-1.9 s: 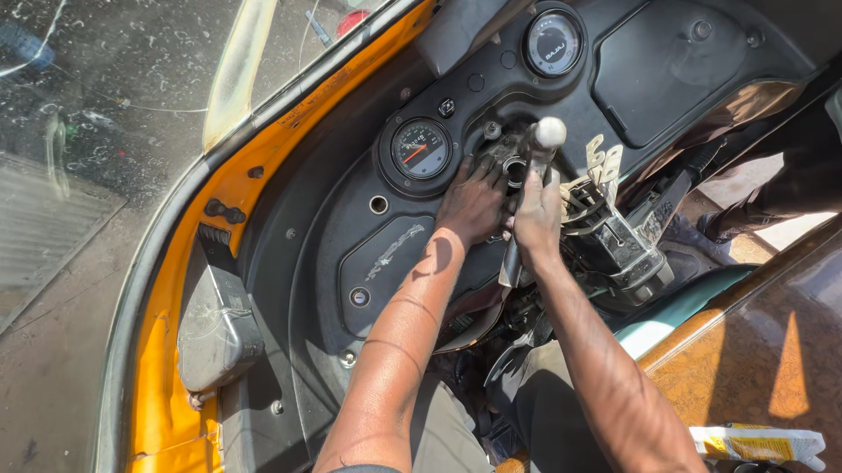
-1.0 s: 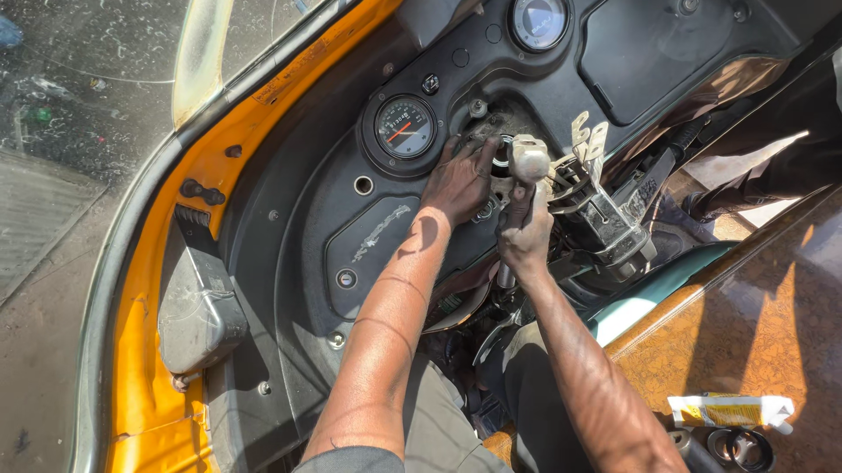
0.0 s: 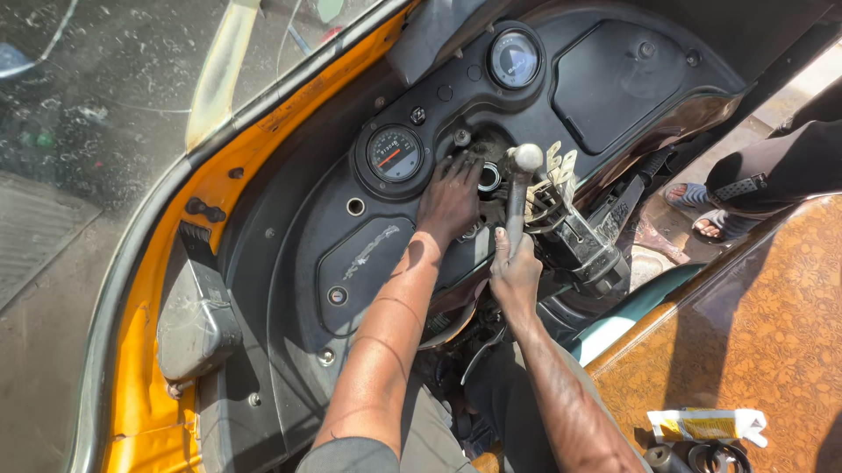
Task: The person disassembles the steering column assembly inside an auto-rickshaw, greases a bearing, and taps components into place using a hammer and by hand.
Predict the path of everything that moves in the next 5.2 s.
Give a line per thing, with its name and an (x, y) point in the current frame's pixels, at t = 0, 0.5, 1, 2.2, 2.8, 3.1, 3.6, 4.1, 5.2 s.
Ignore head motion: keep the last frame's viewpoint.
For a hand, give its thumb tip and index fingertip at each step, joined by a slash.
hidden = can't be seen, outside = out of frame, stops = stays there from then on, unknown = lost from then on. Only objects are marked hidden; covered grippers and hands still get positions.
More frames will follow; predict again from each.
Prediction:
steel hammer: (518, 200) (503, 216) (521, 232) (508, 208) (510, 211) (510, 188) (510, 191) (515, 220) (509, 192)
left hand: (476, 188)/(478, 150) (471, 192)/(475, 138) (490, 206)/(512, 169) (482, 154)/(488, 161) (479, 171)/(476, 179) (478, 184)/(476, 186) (476, 183)/(476, 188) (476, 182)/(472, 192) (469, 192)/(472, 188)
right hand: (499, 231)/(507, 247) (496, 243)/(508, 261) (512, 264)/(517, 279) (495, 242)/(501, 256) (493, 241)/(500, 253) (492, 221)/(491, 237) (493, 225)/(496, 241) (494, 245)/(503, 260) (495, 224)/(502, 239)

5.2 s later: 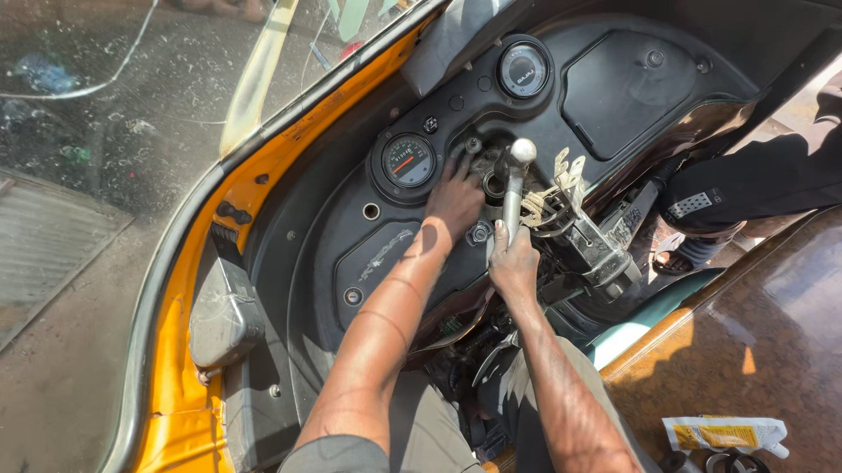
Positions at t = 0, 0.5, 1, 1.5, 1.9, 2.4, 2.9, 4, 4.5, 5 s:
steel hammer: (514, 193) (515, 194) (510, 225) (519, 209) (507, 197) (512, 179) (516, 195) (508, 192) (508, 231) (509, 191)
left hand: (475, 193)/(479, 190) (457, 202)/(467, 181) (474, 207)/(481, 177) (464, 197)/(470, 172) (458, 203)/(464, 178) stops
right hand: (500, 225)/(508, 240) (495, 222)/(509, 224) (499, 257)/(508, 271) (506, 238)/(517, 254) (500, 216)/(515, 222) (502, 207)/(513, 221) (505, 228)/(515, 238) (498, 211)/(514, 220) (502, 251)/(516, 262) (501, 213)/(511, 221)

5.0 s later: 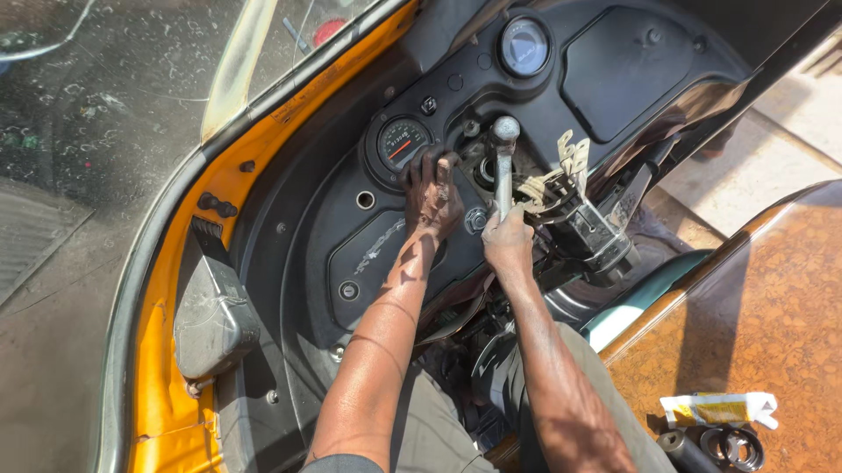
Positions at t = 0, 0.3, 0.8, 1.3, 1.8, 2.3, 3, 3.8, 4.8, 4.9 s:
steel hammer: (504, 173) (543, 200) (524, 190) (546, 191) (526, 198) (526, 178) (509, 179) (531, 185) (519, 202) (529, 192)
left hand: (448, 185)/(456, 157) (451, 186)/(459, 160) (469, 187)/(477, 151) (482, 193)/(477, 165) (484, 190)/(477, 163) (489, 189)/(482, 157) (458, 193)/(462, 170) (475, 196)/(480, 141) (463, 188)/(471, 151) (463, 190)/(470, 149)
right hand: (497, 197)/(506, 205) (521, 233)/(523, 238) (507, 227)/(517, 240) (521, 222)/(520, 232) (506, 227)/(507, 243) (512, 210)/(510, 230) (501, 212)/(508, 225) (522, 214)/(525, 234) (510, 225)/(515, 246) (517, 220)/(516, 241)

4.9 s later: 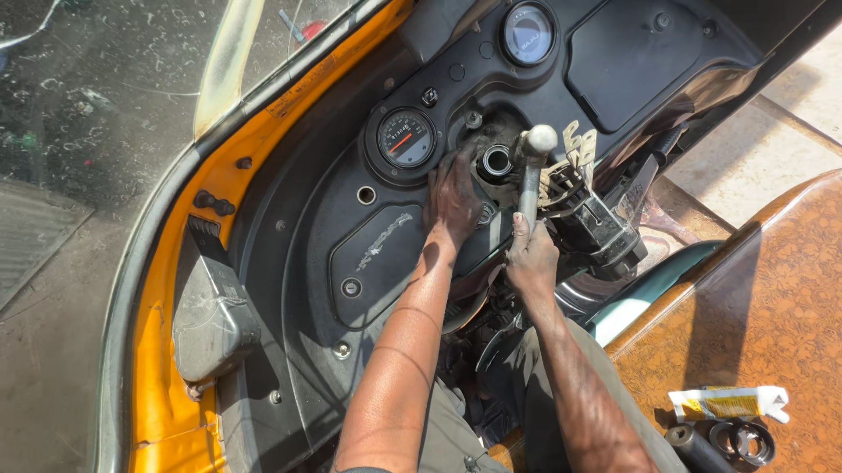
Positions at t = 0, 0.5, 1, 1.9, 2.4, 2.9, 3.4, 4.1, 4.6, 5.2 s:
steel hammer: (531, 183) (533, 159) (522, 143) (515, 277) (508, 274) (526, 207) (524, 195) (540, 191) (563, 182) (540, 187)
left hand: (464, 181)/(471, 139) (461, 184)/(471, 142) (456, 180)/(465, 151) (493, 188)/(500, 139) (480, 192)/(484, 151) (475, 184)/(478, 162) (497, 182)/(484, 168) (500, 177)/(488, 168) (498, 179)/(488, 185) (498, 176)/(495, 179)
right hand: (519, 212)/(518, 233) (519, 189)/(506, 215) (516, 179)/(523, 199) (496, 292)/(513, 289) (495, 291)/(509, 290) (513, 232)/(506, 246) (518, 221)/(510, 243) (528, 217)/(525, 238) (531, 218)/(533, 225) (525, 210)/(528, 235)

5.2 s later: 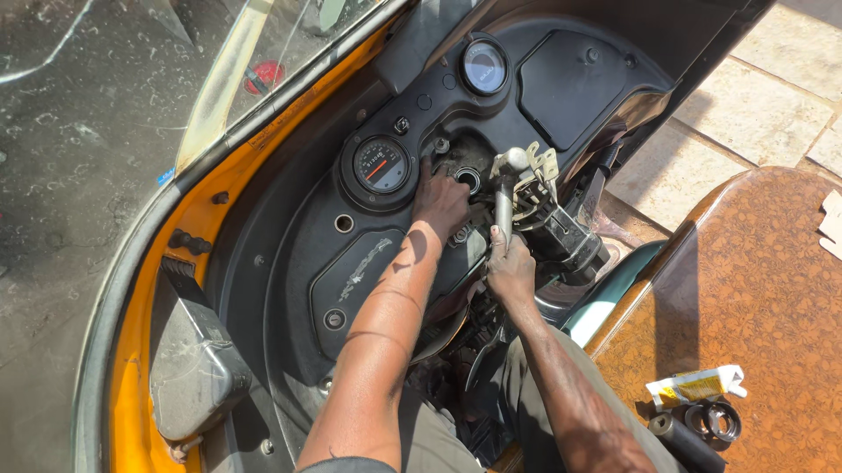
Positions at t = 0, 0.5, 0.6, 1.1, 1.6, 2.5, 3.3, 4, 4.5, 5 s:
steel hammer: (504, 202) (484, 220) (488, 224) (488, 181) (496, 207) (478, 192) (492, 205) (498, 272) (469, 291) (487, 242)
left hand: (463, 195)/(460, 198) (452, 184)/(454, 182) (451, 182)/(451, 184) (450, 189)/(450, 198) (450, 189)/(450, 197) (451, 188)/(451, 196) (448, 194)/(448, 190) (440, 207)/(445, 174) (445, 218)/(464, 180) (441, 200)/(443, 186)
right hand: (493, 225)/(497, 248) (478, 248)/(488, 265) (479, 248)/(489, 265) (476, 210)/(487, 225) (481, 240)/(487, 250) (470, 217)/(482, 228) (484, 226)/(491, 246) (484, 293)/(499, 296) (470, 326)/(478, 311) (477, 264)/(473, 273)

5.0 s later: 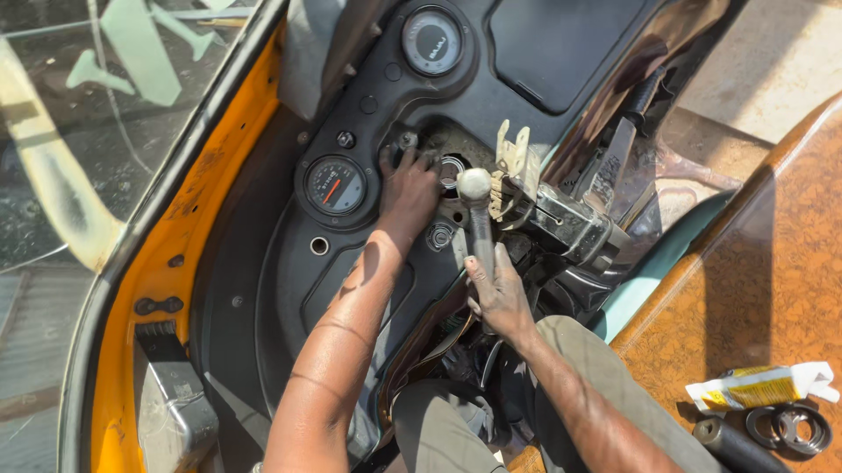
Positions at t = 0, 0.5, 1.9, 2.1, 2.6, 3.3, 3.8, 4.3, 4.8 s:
steel hammer: (482, 230) (492, 196) (493, 188) (492, 184) (535, 329) outside outside outside outside
small metal ring: (764, 426) (764, 426) (764, 426) (764, 426) (764, 426) (764, 426) (755, 385) (597, 278) (449, 178)
left hand: (437, 184)/(438, 168) (448, 156)/(451, 167) (456, 154)/(454, 158) (453, 158)/(452, 164) (433, 179)/(438, 161) (450, 415)/(440, 386) (766, 438)/(761, 431) (547, 275)/(547, 259) (447, 202)/(446, 160)
right hand: (470, 258)/(472, 264) (482, 223)/(493, 245) (481, 222)/(494, 240) (477, 218)/(492, 230) (546, 374)/(575, 354) (832, 374)/outside (820, 357)/outside (814, 378)/outside (817, 386)/outside

